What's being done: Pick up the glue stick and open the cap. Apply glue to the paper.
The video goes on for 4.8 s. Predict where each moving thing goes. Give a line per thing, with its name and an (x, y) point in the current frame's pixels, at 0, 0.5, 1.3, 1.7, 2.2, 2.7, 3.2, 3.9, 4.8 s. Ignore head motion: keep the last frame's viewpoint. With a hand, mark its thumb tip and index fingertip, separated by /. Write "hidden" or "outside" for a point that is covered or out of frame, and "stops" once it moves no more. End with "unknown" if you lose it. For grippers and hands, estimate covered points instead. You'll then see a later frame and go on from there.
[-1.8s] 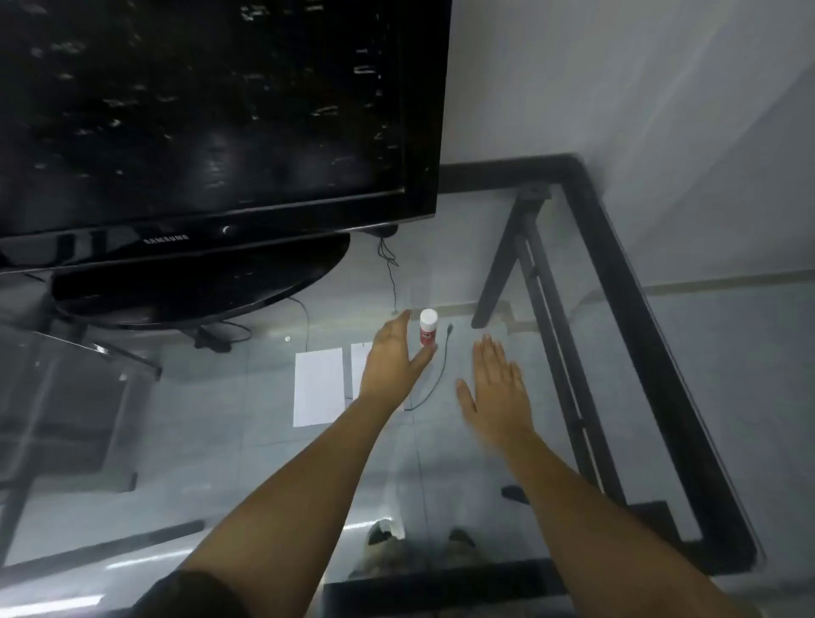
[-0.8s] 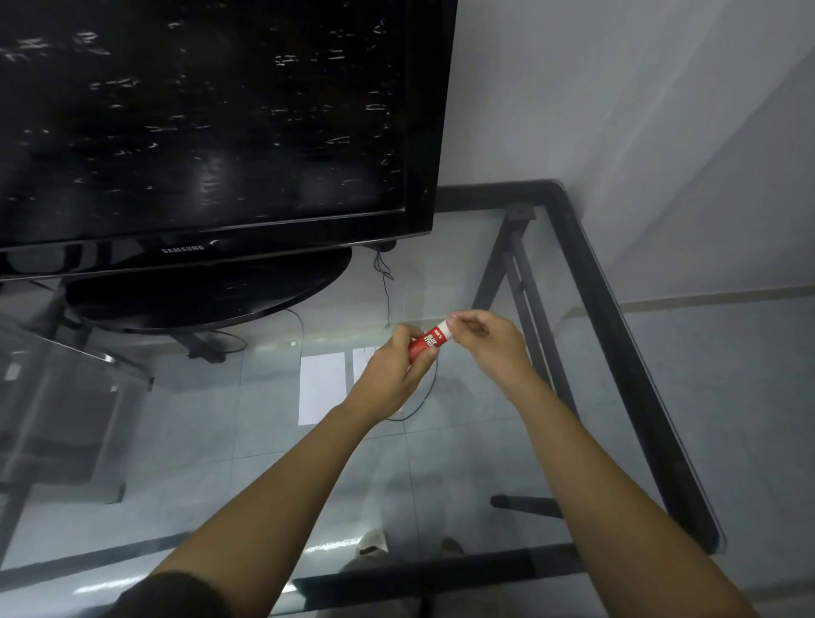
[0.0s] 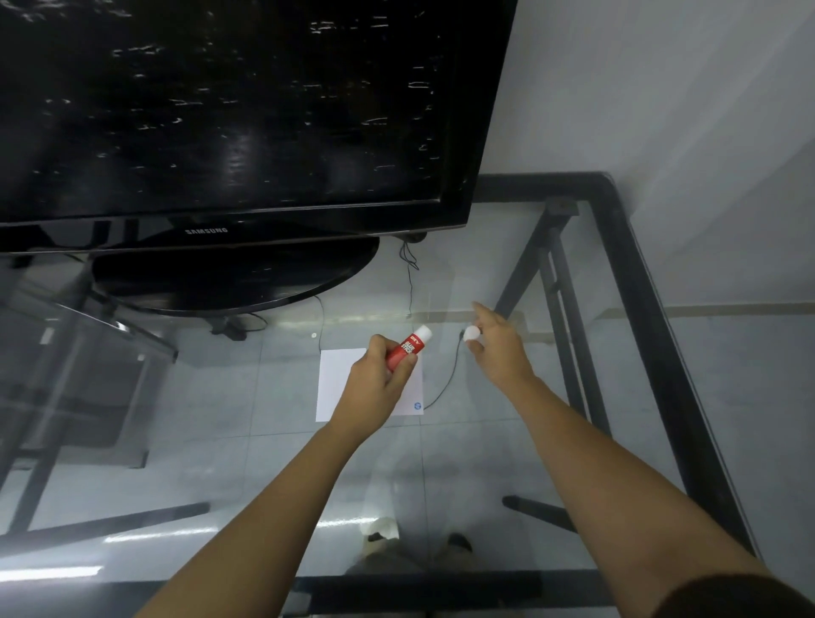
red glue stick: (406, 349) (430, 330) (446, 349) (442, 351) (433, 344) (427, 339) (403, 330) (344, 346) (378, 384)
left hand: (412, 356)/(400, 352) (432, 349)/(408, 347) (437, 378)/(415, 359) (416, 382)/(405, 383) (407, 376)/(395, 372) (402, 372)/(392, 362) (380, 361)/(364, 344) (333, 372)/(321, 365) (398, 393)/(384, 376)
right hand: (468, 342)/(476, 305) (461, 315)/(451, 320) (463, 327)/(448, 344) (456, 328)/(444, 343) (444, 322)/(437, 328) (435, 320)/(428, 333) (416, 330)/(408, 310) (417, 404)/(422, 364) (434, 425)/(443, 375)

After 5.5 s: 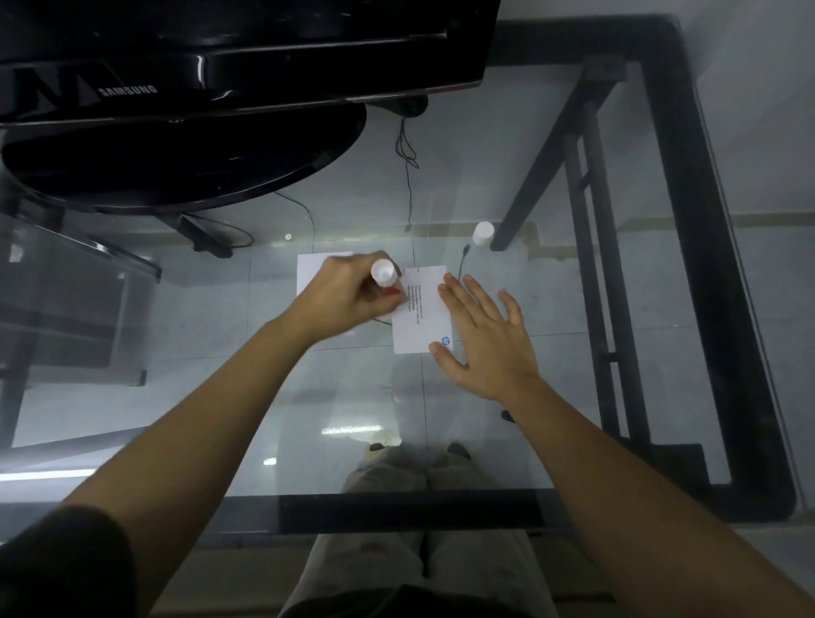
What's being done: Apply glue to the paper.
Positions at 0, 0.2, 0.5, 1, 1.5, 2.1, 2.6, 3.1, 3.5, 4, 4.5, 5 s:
red glue stick: (386, 279) (384, 263) (399, 319) (401, 315) (398, 251) (410, 247) (413, 313) (402, 264) (426, 287) (430, 300) (428, 224) (401, 242)
left hand: (404, 293)/(394, 278) (404, 290)/(394, 274) (417, 342)/(408, 322) (420, 339)/(412, 320) (416, 271)/(406, 258) (425, 268)/(414, 253) (431, 327)/(422, 310) (419, 275)/(409, 262) (442, 310)/(433, 293) (449, 323)/(441, 305) (447, 247)/(435, 232) (416, 262)/(406, 247)
right hand: (432, 342)/(445, 284) (434, 341)/(447, 284) (437, 338)/(446, 284) (441, 336)/(447, 283) (440, 338)/(448, 283) (439, 339)/(450, 282) (439, 336)/(459, 276) (439, 337)/(460, 278) (440, 337)/(455, 286) (440, 335)/(461, 278) (439, 337)/(461, 278) (439, 338)/(451, 281)

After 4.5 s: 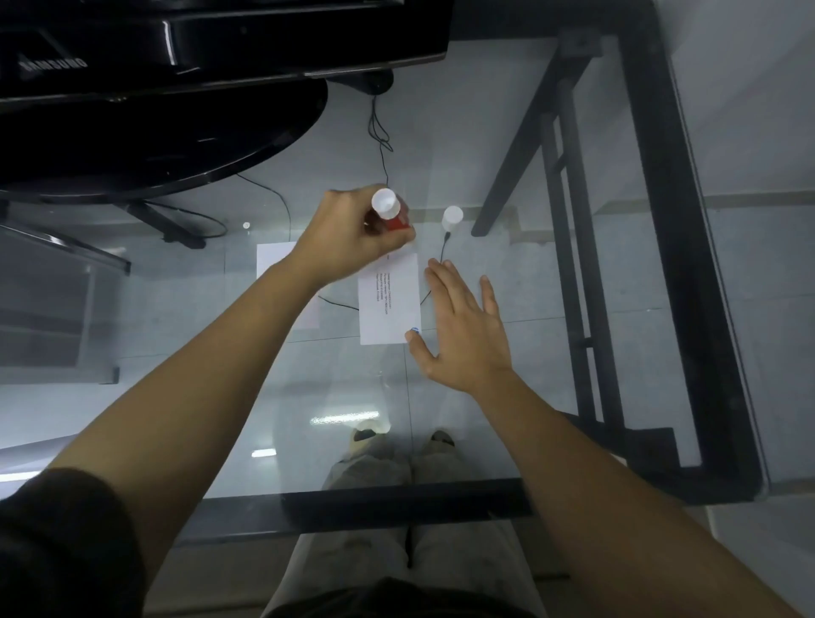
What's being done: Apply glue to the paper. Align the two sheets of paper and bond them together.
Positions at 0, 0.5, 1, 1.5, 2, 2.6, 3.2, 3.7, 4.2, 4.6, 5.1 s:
red glue stick: (391, 210) (363, 230) (339, 235) (346, 251) (340, 316) (338, 225) (381, 175) (425, 186) stops
blank white paper: (275, 261) (275, 261) (275, 261) (275, 261) (275, 261) (275, 261) (275, 261) (275, 261) (275, 261) (275, 261) (203, 288)
left hand: (411, 234)/(399, 218) (379, 251)/(369, 234) (364, 257)/(352, 241) (364, 267)/(354, 252) (362, 338)/(356, 315) (358, 251)/(349, 232) (389, 201)/(377, 179) (425, 212)/(422, 167) (377, 298)/(362, 257) (378, 294)/(367, 267) (308, 287)/(314, 273)
right hand: (408, 328)/(430, 266) (407, 329)/(420, 270) (409, 329)/(421, 270) (409, 328)/(420, 270) (407, 328)/(419, 271) (409, 328)/(419, 270) (409, 328)/(421, 271) (407, 328)/(421, 269) (406, 329)/(420, 270) (403, 324)/(415, 272) (428, 288)/(432, 279)

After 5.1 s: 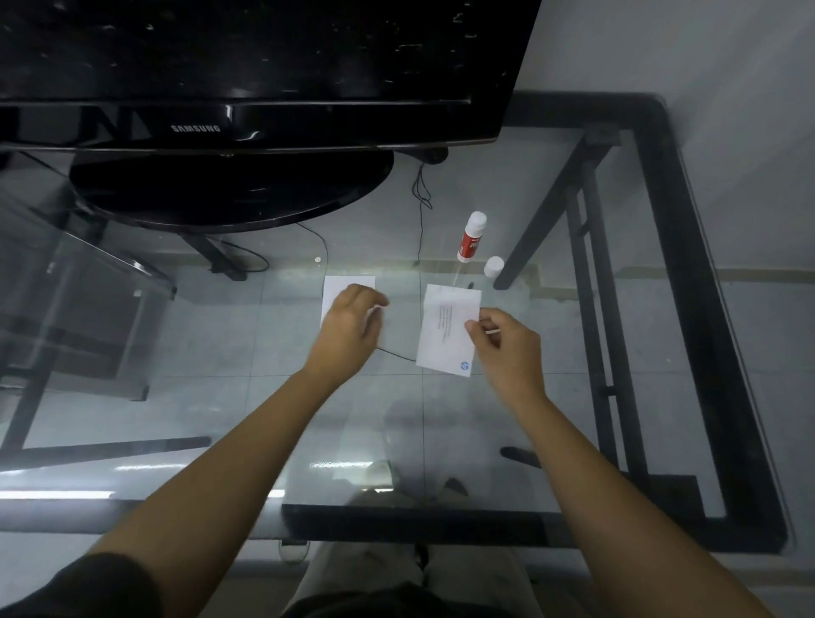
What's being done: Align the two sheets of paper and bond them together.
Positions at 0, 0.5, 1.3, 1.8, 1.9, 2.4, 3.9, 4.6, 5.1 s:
white paper with printed text on one side: (448, 330) (503, 342) (476, 338) (457, 336) (457, 349) (437, 341) (437, 322) stops
blank white paper: (344, 293) (421, 330) (444, 354) (444, 354) (444, 354) (444, 354) hidden hidden hidden
left hand: (369, 313)/(374, 303) (399, 340)/(402, 330) (430, 295)/(442, 305) (420, 311)/(425, 320) (419, 311)/(419, 323) (419, 313)/(407, 307) (417, 302)/(396, 294) (421, 304)/(390, 295) (415, 361)/(391, 347)
right hand: (473, 322)/(476, 315) (524, 337)/(531, 331) (499, 336)/(500, 333) (472, 313)/(478, 294) (473, 306)/(476, 293) (461, 311)/(468, 311) (458, 293)/(471, 298) (449, 328)/(442, 291) (448, 328)/(441, 291)

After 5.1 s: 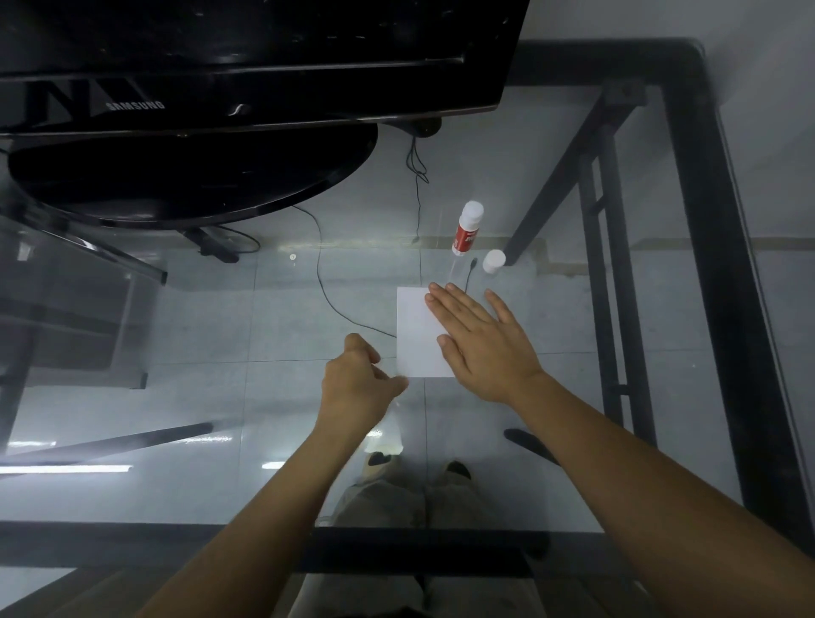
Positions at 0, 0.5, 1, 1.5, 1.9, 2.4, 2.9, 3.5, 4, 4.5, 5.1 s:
left hand: (404, 372)/(376, 357) (403, 358)/(414, 302) (398, 370)/(406, 319) (413, 332)/(406, 287) (411, 331)/(404, 286) (411, 332)/(404, 286) (410, 333)/(405, 287) (410, 331)/(405, 287) (410, 331)/(405, 286) (411, 331)/(404, 287) (428, 348)/(419, 301)
right hand: (440, 333)/(433, 290) (442, 334)/(433, 290) (443, 332)/(434, 290) (443, 330)/(444, 282) (425, 372)/(433, 318) (427, 377)/(430, 322) (427, 348)/(431, 298) (441, 338)/(441, 290) (446, 335)/(459, 283) (443, 331)/(459, 283) (442, 335)/(447, 287)

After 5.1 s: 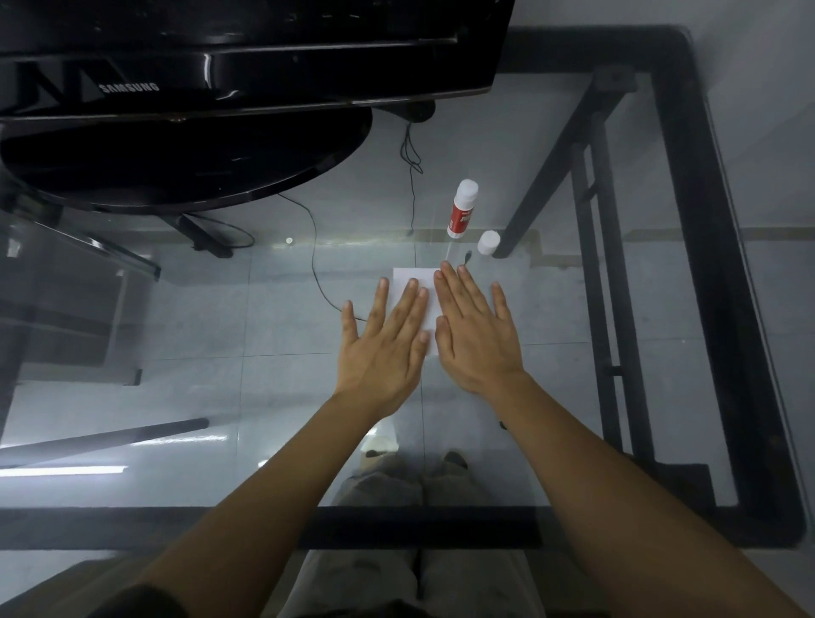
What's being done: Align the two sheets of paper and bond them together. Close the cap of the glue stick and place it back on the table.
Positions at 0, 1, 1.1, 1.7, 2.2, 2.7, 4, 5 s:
red glue stick: (461, 210) (461, 210) (461, 210) (456, 192) (448, 66) (466, 22) outside (397, 110)
left hand: (426, 327)/(415, 281) (412, 292)/(391, 245) (418, 268)/(393, 226) (464, 210)/(453, 193) (406, 79)/(390, 99) (392, 71)/(354, 49) outside/(440, 58) (382, 178)/(352, 156)
right hand: (439, 315)/(443, 269) (466, 302)/(484, 257) (490, 298)/(516, 258) (501, 298)/(535, 264) (490, 71)/(466, 105) outside/(463, 3) outside (486, 234)/(489, 200)

